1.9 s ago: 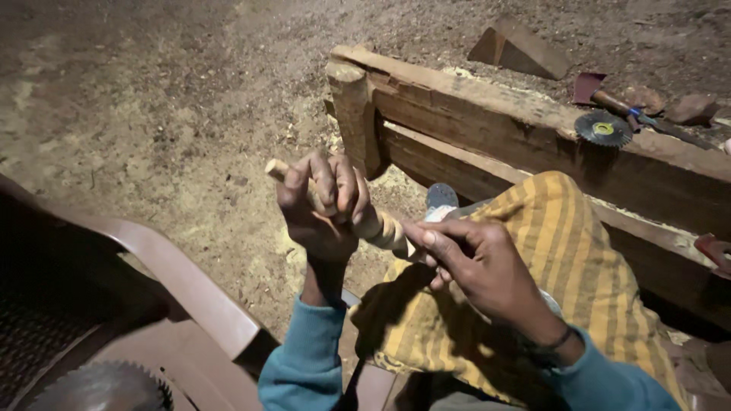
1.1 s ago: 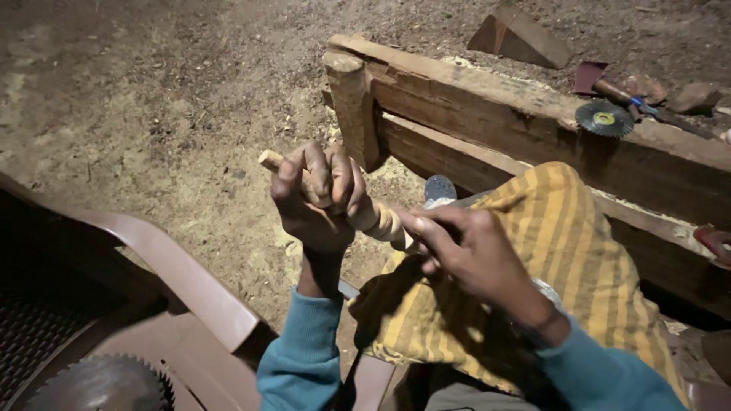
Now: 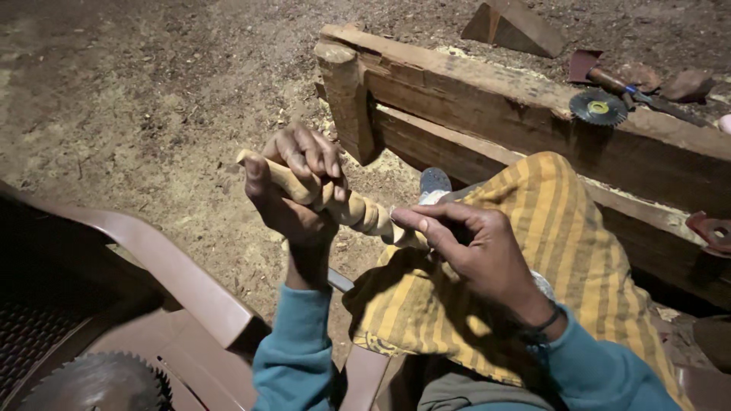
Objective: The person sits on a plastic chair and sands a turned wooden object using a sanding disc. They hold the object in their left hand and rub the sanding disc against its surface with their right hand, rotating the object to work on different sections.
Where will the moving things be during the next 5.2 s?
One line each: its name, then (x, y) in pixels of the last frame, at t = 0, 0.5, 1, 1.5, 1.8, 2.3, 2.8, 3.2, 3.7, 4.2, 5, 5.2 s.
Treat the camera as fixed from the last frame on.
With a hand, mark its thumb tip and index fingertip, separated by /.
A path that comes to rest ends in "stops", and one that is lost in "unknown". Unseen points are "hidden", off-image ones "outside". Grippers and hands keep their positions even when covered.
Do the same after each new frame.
turned wooden spindle: (343, 207) (348, 196) (351, 198) (351, 200) (347, 200) (348, 202) (351, 201) (343, 200) (331, 197) (342, 196) (427, 202) (460, 211)
small rolled piece of sanding disc: (402, 216) (413, 207) (405, 207) (432, 186) (404, 203) (398, 204) (400, 205) (394, 203) (391, 211) (385, 198) (609, 196) (609, 196)
left hand: (241, 160)/(302, 172) (258, 144)/(311, 154) (259, 173)/(320, 170) (256, 182)/(326, 180) (258, 184)/(328, 181) (260, 176)/(326, 175) (271, 171)/(333, 177) (255, 173)/(322, 179) (249, 167)/(317, 175) (264, 160)/(325, 172) (357, 135)/(396, 154) (397, 144)/(434, 166)
right hand: (424, 224)/(407, 209) (432, 215)/(417, 206) (424, 220)/(413, 204) (442, 199)/(433, 185) (408, 212)/(402, 195) (409, 211)/(398, 198) (409, 207)/(400, 201) (405, 206)/(396, 199) (398, 211)/(391, 199) (396, 199)/(388, 189) (615, 200)/(610, 206) (613, 208)/(619, 201)

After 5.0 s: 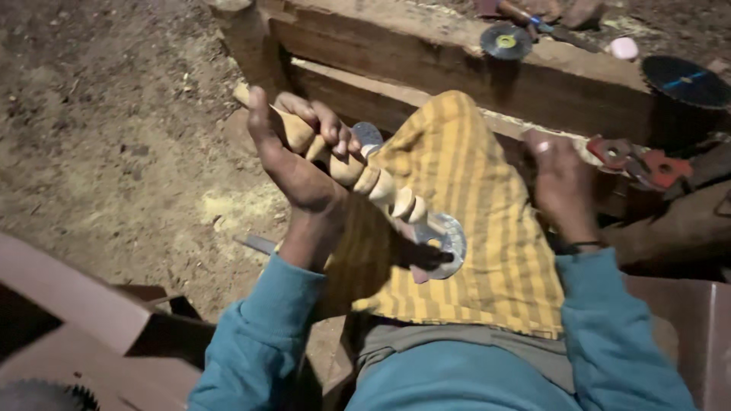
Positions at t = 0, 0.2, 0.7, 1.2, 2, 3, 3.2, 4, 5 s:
turned wooden spindle: (346, 169) (384, 175) (458, 176) (454, 199) (454, 200) (448, 198) (450, 200) (454, 201) (461, 200)
small rolled piece of sanding disc: (533, 139) (534, 139) (604, 87) (485, 227) (473, 239) (451, 251) (459, 250) (466, 249) (472, 250)
left hand: (246, 97)/(302, 117) (300, 104)/(349, 126) (403, 89)/(436, 120) (416, 106)/(441, 146) (431, 108)/(446, 149) (429, 107)/(445, 146) (430, 108)/(446, 146) (434, 109)/(447, 148) (445, 115)/(456, 139)
right hand: (539, 143)/(536, 149) (538, 151)/(543, 143) (613, 88)/(603, 104) (501, 229)/(492, 213) (493, 245)/(485, 228) (482, 260)/(456, 238) (485, 258)/(463, 234) (488, 252)/(468, 235) (503, 257)/(470, 235)

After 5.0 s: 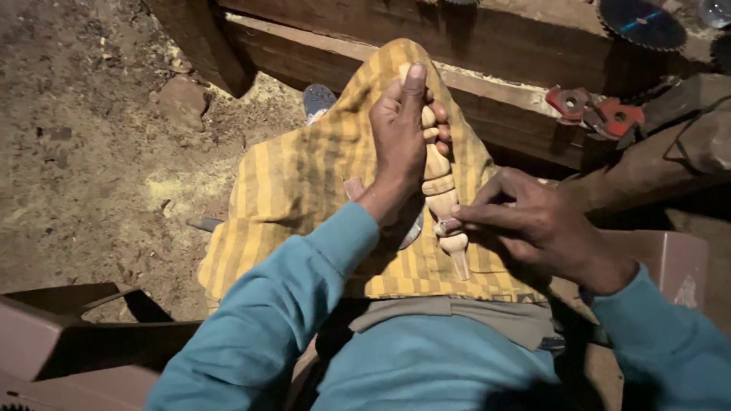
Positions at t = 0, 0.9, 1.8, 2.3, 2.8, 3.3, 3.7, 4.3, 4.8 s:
turned wooden spindle: (435, 169) (436, 161) (439, 163) (443, 163) (440, 162) (451, 156) (451, 150) (445, 149) (440, 151)
small rolled piece of sanding disc: (451, 225) (475, 203) (448, 217) (441, 217) (439, 218) (443, 210) (445, 202) (484, 183) (465, 201)
left hand: (413, 69)/(427, 97) (402, 55)/(423, 84) (408, 55)/(428, 87) (410, 57)/(430, 88) (431, 60)/(431, 87) (447, 58)/(446, 76) (441, 46)/(446, 72) (433, 55)/(443, 80) (416, 60)/(436, 87)
right hand: (484, 230)/(448, 209) (502, 207)/(490, 185) (488, 228)/(451, 206) (467, 234)/(446, 214) (461, 233)/(444, 212) (481, 224)/(448, 202) (477, 219)/(449, 193) (506, 192)/(494, 173) (492, 206)/(476, 188)

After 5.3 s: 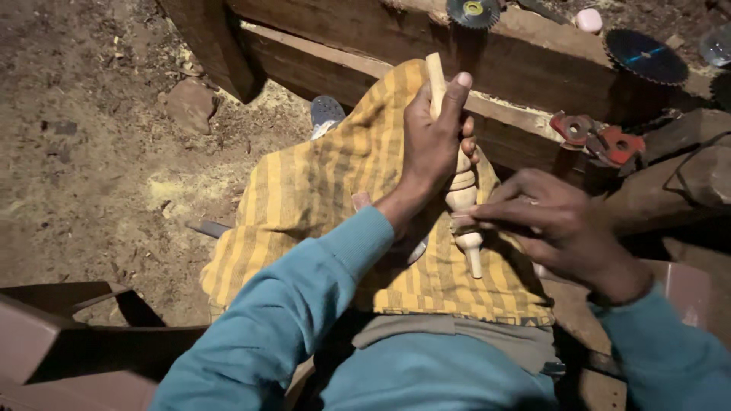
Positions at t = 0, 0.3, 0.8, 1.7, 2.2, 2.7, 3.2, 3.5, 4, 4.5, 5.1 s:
turned wooden spindle: (458, 167) (464, 171) (455, 138) (253, 181) (272, 178) (274, 180) (276, 178) (276, 180) stops
small rolled piece of sanding disc: (464, 220) (477, 224) (535, 169) (328, 200) (298, 232) (283, 239) (290, 233) (297, 232) (279, 238) (301, 234) (294, 237)
left hand: (462, 80)/(464, 96) (474, 81)/(467, 97) (443, 17)/(436, 46) (168, 95)/(199, 115) (207, 106)/(232, 123) (218, 99)/(240, 119) (229, 98)/(241, 119) (237, 100)/(240, 115) (247, 101)/(243, 120) (243, 101)/(238, 117) (241, 102)/(237, 123)
right hand: (508, 231)/(475, 209) (518, 229)/(487, 208) (566, 179)/(550, 153) (344, 209)/(329, 188) (318, 239)/(300, 217) (313, 243)/(291, 225) (308, 240)/(287, 219) (316, 235)/(292, 213) (312, 241)/(285, 221) (320, 244)/(294, 217) (332, 248)/(291, 224)

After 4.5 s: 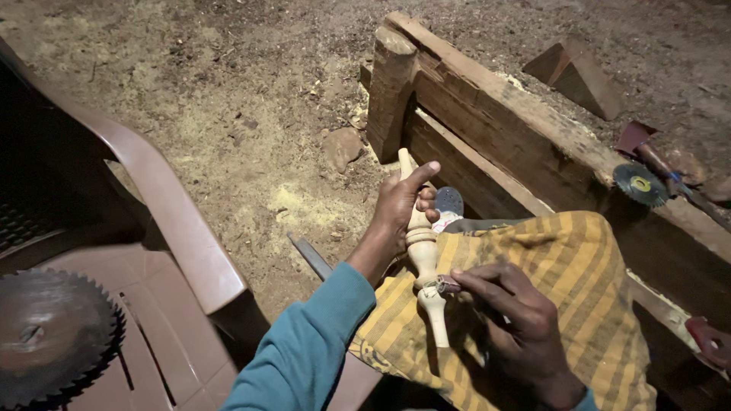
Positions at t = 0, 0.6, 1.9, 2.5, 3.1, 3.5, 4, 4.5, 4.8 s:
turned wooden spindle: (420, 233) (418, 233) (418, 235) (418, 236) (416, 233) (416, 229) (415, 225) stops
small rolled piece of sanding disc: (448, 284) (440, 284) (433, 285) (427, 285) (434, 284) (424, 285) (439, 281) (426, 269) (462, 263)
left hand: (436, 164)/(419, 172) (433, 164)/(415, 175) (433, 168)/(420, 177) (435, 170)/(420, 180) (430, 167)/(419, 178) (431, 160)/(418, 172) (421, 153)/(415, 166) stops
right hand: (458, 301)/(451, 268) (464, 309)/(447, 273) (460, 302)/(445, 272) (455, 303)/(441, 275) (465, 309)/(447, 276) (451, 299)/(435, 270) (454, 293)/(440, 266) (451, 283)/(439, 258) (476, 278)/(471, 258)

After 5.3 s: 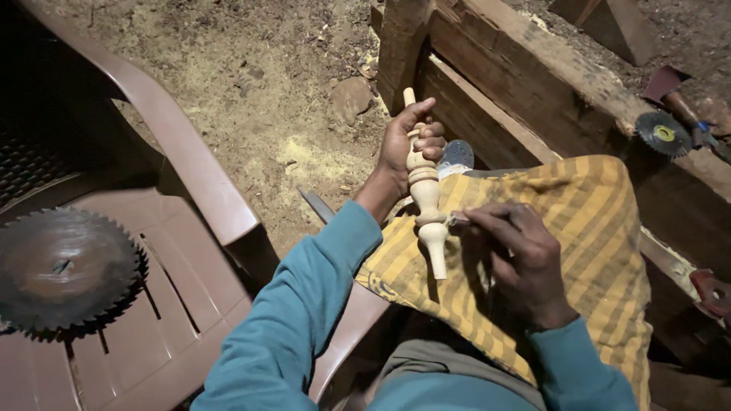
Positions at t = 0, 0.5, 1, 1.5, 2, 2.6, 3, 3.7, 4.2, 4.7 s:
small rolled piece of sanding disc: (458, 219) (467, 217) (467, 210) (437, 217) (460, 222) (442, 222) (460, 223) (449, 222) (438, 221) (436, 219)
left hand: (427, 100)/(421, 119) (427, 102)/(418, 127) (428, 106)/(426, 121) (428, 107)/(423, 124) (431, 105)/(426, 122) (428, 106)/(421, 122) (426, 106)/(418, 124) (430, 106)/(423, 120) (448, 107)/(440, 116) (447, 108)/(441, 114)
right hand: (481, 231)/(467, 204) (478, 228)/(473, 204) (483, 229)/(473, 202) (463, 239)/(449, 211) (480, 236)/(466, 206) (469, 241)/(455, 209) (483, 245)/(463, 211) (480, 246)/(459, 209) (460, 235)/(449, 208) (455, 238)/(446, 209)

